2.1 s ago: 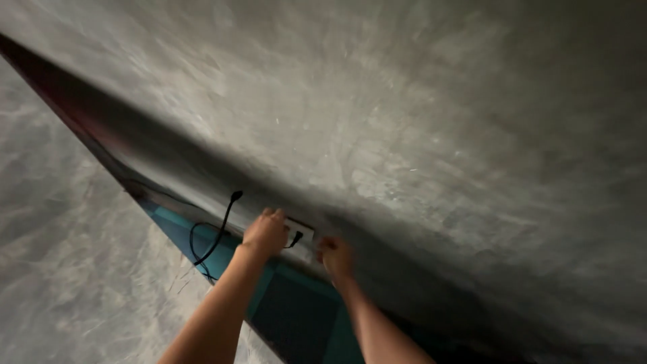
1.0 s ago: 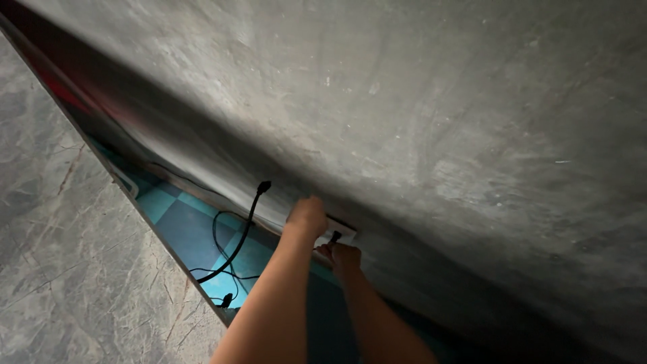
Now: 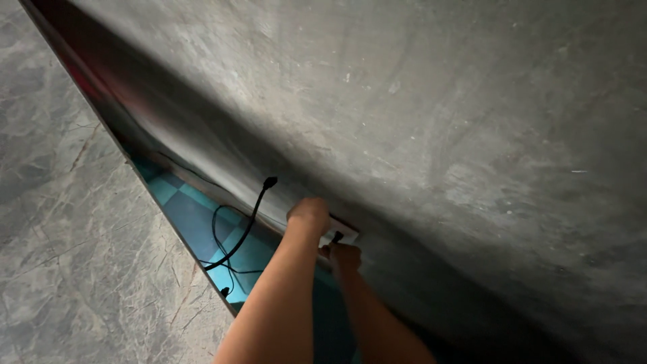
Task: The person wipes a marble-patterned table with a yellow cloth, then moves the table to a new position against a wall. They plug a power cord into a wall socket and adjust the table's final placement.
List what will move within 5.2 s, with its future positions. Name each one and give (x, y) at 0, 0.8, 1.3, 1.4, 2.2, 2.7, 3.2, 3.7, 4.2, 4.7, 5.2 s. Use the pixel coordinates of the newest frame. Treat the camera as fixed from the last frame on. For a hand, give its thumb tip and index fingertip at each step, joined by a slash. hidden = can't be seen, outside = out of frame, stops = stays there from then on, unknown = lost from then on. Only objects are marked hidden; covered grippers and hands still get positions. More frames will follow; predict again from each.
black power cord with plug: (337, 239) (333, 239) (331, 240) (329, 240) hidden hidden hidden (330, 239) (330, 239) (353, 254) (351, 248)
left hand: (318, 222)/(319, 220) (320, 221)/(320, 216) (324, 221)/(323, 215) (320, 221)/(321, 218) (327, 219)/(325, 212) (344, 204)/(340, 198) (339, 221)/(329, 212) (335, 214)/(332, 214) (328, 243)/(323, 221) (348, 264)/(346, 261) (355, 260)/(353, 260)
right hand: (327, 246)/(334, 256) (329, 241)/(335, 257) (319, 240)/(327, 252) (320, 239)/(327, 251) (365, 253)/(370, 263) (380, 272)/(381, 281) (337, 239)/(337, 247) (343, 242)/(340, 243) (342, 256)/(341, 257) (353, 254)/(355, 269) (354, 263)/(357, 271)

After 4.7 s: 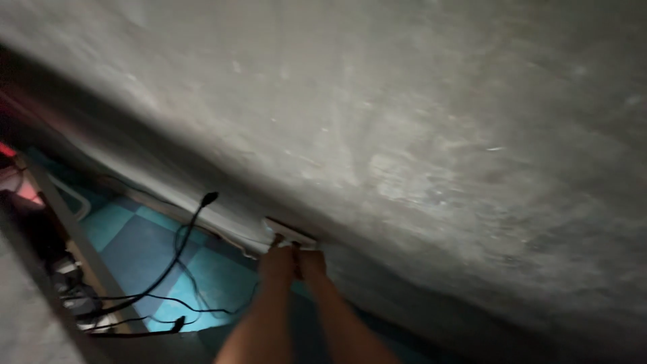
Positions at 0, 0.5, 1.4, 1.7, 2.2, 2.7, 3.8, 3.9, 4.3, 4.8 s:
black power cord with plug: (295, 249) (292, 244) (284, 234) (287, 257) hidden hidden hidden hidden hidden hidden
left hand: (289, 260)/(288, 257) (295, 254)/(295, 255) (264, 218)/(254, 206) (267, 216)/(243, 208) (226, 227)/(230, 235) (135, 336)/(145, 309) outside outside outside outside
right hand: (295, 249)/(300, 263) (300, 258)/(304, 265) (286, 231)/(287, 229) (285, 240)/(291, 239) (285, 223)/(268, 229) (280, 282)/(270, 290) outside outside outside/(252, 355) outside/(275, 291)

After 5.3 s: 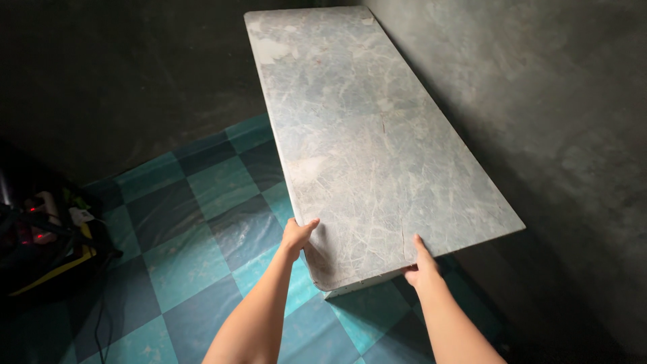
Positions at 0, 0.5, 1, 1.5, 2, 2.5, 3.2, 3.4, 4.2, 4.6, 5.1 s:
left hand: (317, 220)/(307, 220) (317, 203)/(307, 210) (315, 206)/(306, 215) (320, 201)/(312, 207) (324, 208)/(315, 213) (326, 213)/(311, 220) (326, 202)/(320, 216) (322, 197)/(320, 201) (318, 220)/(309, 229) (321, 224)/(310, 237) (326, 236)/(314, 247)
right hand: (414, 236)/(411, 243) (385, 232)/(361, 234) (377, 245)/(355, 232) (370, 235)/(359, 230) (373, 239)/(360, 234) (376, 240)/(365, 241) (393, 250)/(393, 257) (404, 259)/(431, 278) (417, 267)/(415, 270) (451, 263)/(447, 263) (466, 241)/(456, 243)

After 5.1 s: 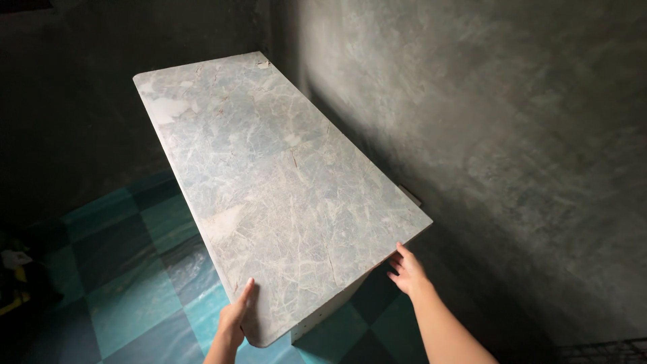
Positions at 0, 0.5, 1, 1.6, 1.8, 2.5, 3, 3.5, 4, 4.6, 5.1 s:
left hand: (252, 282)/(250, 297) (256, 264)/(253, 283) (270, 260)/(267, 273) (275, 241)/(269, 256) (282, 227)/(277, 238) (231, 170)/(239, 174) (172, 156)/(187, 159) (95, 111)/(115, 114) (113, 82)/(128, 87) (121, 56)/(131, 61) (121, 41)/(125, 44)
right hand: (398, 243)/(394, 247) (392, 222)/(389, 226) (403, 217)/(395, 218) (403, 207)/(398, 210) (410, 218)/(405, 222) (347, 214)/(364, 212) (300, 171)/(306, 167) (238, 113)/(243, 113) (218, 91)/(225, 93) (207, 85)/(218, 89) (196, 85)/(205, 89)

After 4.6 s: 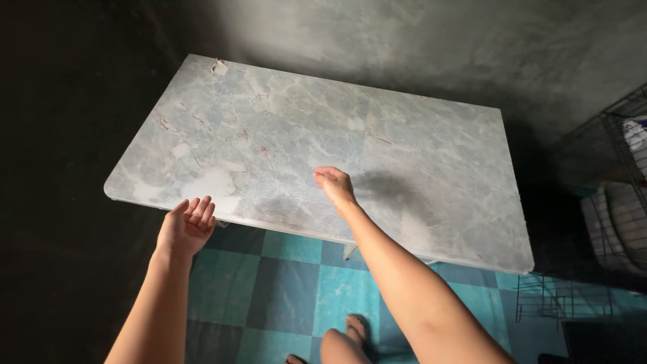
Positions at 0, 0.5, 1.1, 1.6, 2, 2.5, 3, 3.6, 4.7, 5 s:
left hand: (186, 202)/(198, 200) (174, 186)/(182, 186) (182, 172)/(178, 174) (221, 188)/(209, 204) (226, 178)/(224, 184) (217, 164)/(226, 170) (219, 174)/(228, 179) (218, 173)/(221, 181) (224, 185)/(223, 195) (227, 197)/(222, 207)
right hand: (314, 175)/(315, 170) (287, 180)/(288, 177) (278, 189)/(280, 187) (298, 204)/(302, 204) (322, 243)/(320, 245) (335, 260)/(328, 239) (272, 237)/(259, 226) (261, 224)/(241, 208) (280, 229)/(281, 233) (279, 234)/(284, 238)

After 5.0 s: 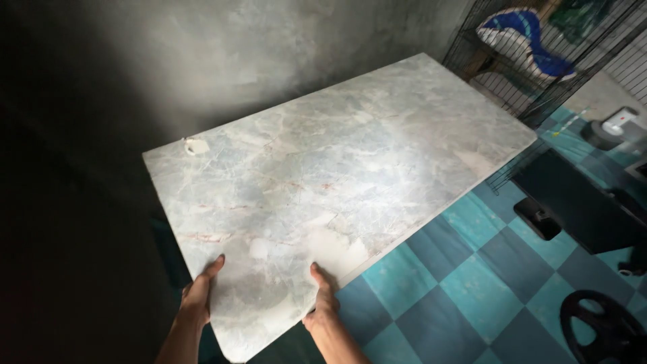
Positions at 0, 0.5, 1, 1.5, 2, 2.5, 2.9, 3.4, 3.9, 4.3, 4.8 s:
left hand: (224, 259)/(214, 274) (269, 268)/(257, 290) (311, 278)/(296, 293) (294, 256)/(293, 262) (288, 245)/(289, 252) (287, 254)/(281, 273) (305, 274)/(302, 294) (354, 295)/(355, 313) (329, 261)/(328, 283) (308, 256)/(314, 268) (296, 264)/(298, 273)
right hand: (312, 263)/(310, 266) (360, 267)/(347, 270) (398, 269)/(382, 272) (398, 263)/(391, 268) (400, 274)/(367, 285) (393, 283)/(383, 284) (413, 288)/(410, 298) (456, 303)/(459, 326) (480, 322)/(459, 337) (441, 307)/(415, 306) (456, 331)/(432, 324)

